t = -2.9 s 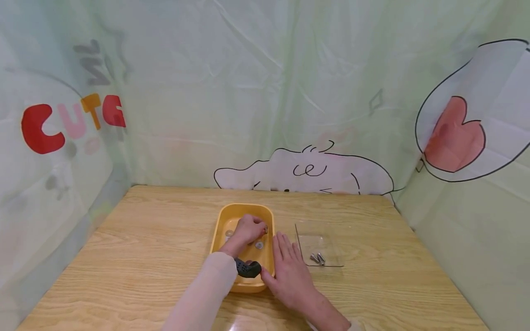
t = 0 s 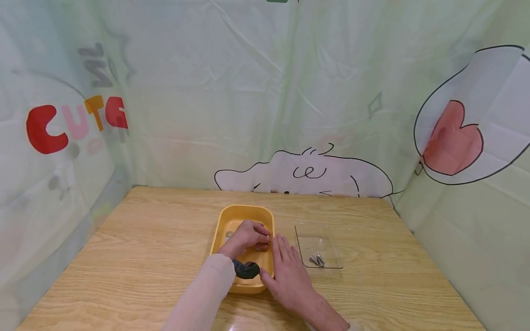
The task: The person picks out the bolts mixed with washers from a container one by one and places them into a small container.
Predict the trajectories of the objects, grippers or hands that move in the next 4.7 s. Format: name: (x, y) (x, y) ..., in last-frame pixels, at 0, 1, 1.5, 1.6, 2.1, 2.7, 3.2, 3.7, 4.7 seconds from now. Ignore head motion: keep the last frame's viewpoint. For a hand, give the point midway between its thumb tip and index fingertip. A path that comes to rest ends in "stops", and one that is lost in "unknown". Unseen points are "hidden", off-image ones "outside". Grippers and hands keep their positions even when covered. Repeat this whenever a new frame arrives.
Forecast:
silver metal bolt: hidden (268, 231) (272, 226) (274, 225) (290, 228) (301, 234) (308, 236) (313, 240) (321, 247)
left hand: (282, 237) (282, 229) (286, 224) (288, 223) (303, 226) (316, 232) (323, 234) (327, 237) (336, 245)
right hand: (279, 252) (281, 249) (299, 244) (303, 243) (327, 241) (335, 246) stops

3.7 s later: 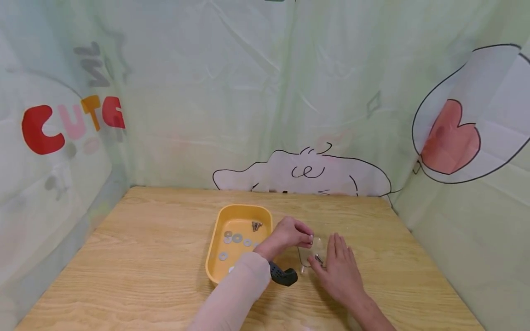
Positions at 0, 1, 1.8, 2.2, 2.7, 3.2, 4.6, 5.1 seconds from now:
silver metal bolt: (311, 239) (320, 246) hidden hidden hidden hidden hidden hidden
left hand: (325, 236) (334, 244) (328, 237) (316, 230) (300, 222) (286, 218) (269, 220) (271, 221)

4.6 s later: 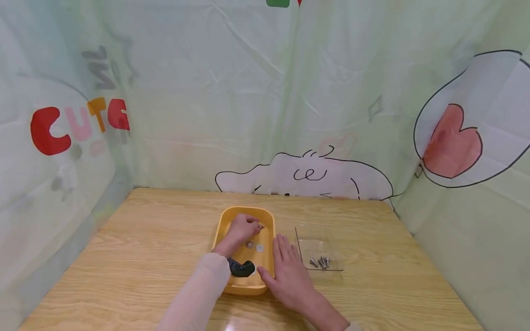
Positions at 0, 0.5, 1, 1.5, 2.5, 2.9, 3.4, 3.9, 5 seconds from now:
silver metal bolt: hidden hidden hidden hidden hidden hidden (270, 230) (275, 226) (301, 238)
left hand: (271, 222) (273, 223) (278, 228) (280, 233) (282, 234) (281, 233) (284, 227) (290, 223) (316, 232)
right hand: (279, 252) (279, 251) (280, 252) (280, 252) (280, 251) (279, 251) (287, 247) (304, 241) (333, 247)

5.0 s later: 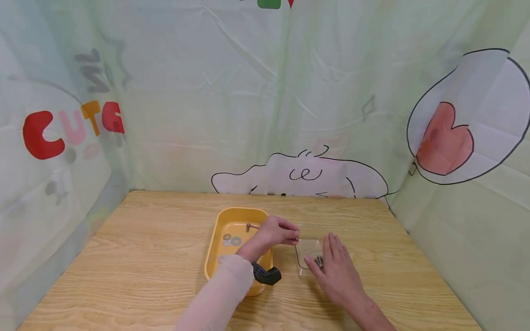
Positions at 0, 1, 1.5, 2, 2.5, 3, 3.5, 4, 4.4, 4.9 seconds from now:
silver metal bolt: (296, 237) (310, 241) (318, 249) (314, 245) (309, 241) stops
left hand: (311, 232) (324, 236) (328, 243) (324, 237) (312, 231) (302, 227) (292, 220) (278, 216) (266, 215) (261, 218)

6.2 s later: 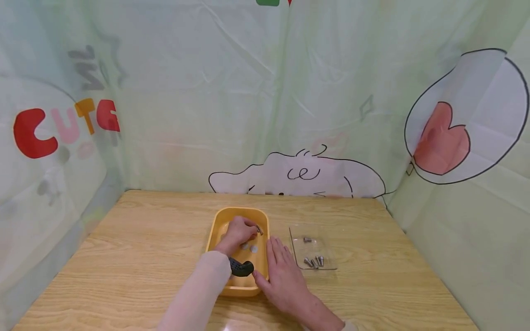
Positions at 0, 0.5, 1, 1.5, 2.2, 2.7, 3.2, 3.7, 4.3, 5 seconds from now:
silver metal bolt: hidden hidden hidden hidden hidden hidden hidden hidden (264, 228) (276, 224)
silver metal bolt: (260, 230) (262, 238) (262, 246) (261, 250) stops
left hand: (270, 228) (275, 233) (276, 235) (276, 237) (273, 232) (272, 229) (275, 233) (276, 234) (278, 229) (288, 223)
right hand: (273, 253) (274, 253) (274, 253) (274, 254) (275, 254) (274, 254) (274, 253) (274, 253) (273, 252) (299, 241)

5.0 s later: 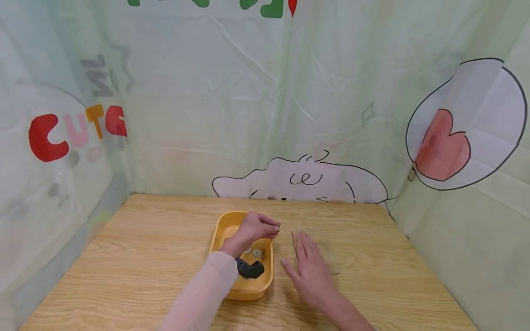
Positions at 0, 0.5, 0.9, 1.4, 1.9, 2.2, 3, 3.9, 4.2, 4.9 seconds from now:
silver metal bolt: (278, 226) (290, 228) (299, 232) (313, 236) (310, 249) stops
left hand: (290, 227) (302, 232) (309, 234) (320, 239) (321, 241) (319, 238) (301, 226) (282, 224) (276, 229) (272, 241)
right hand: (302, 244) (326, 245) (335, 249) (338, 252) (337, 252) (337, 252) (324, 244) unknown

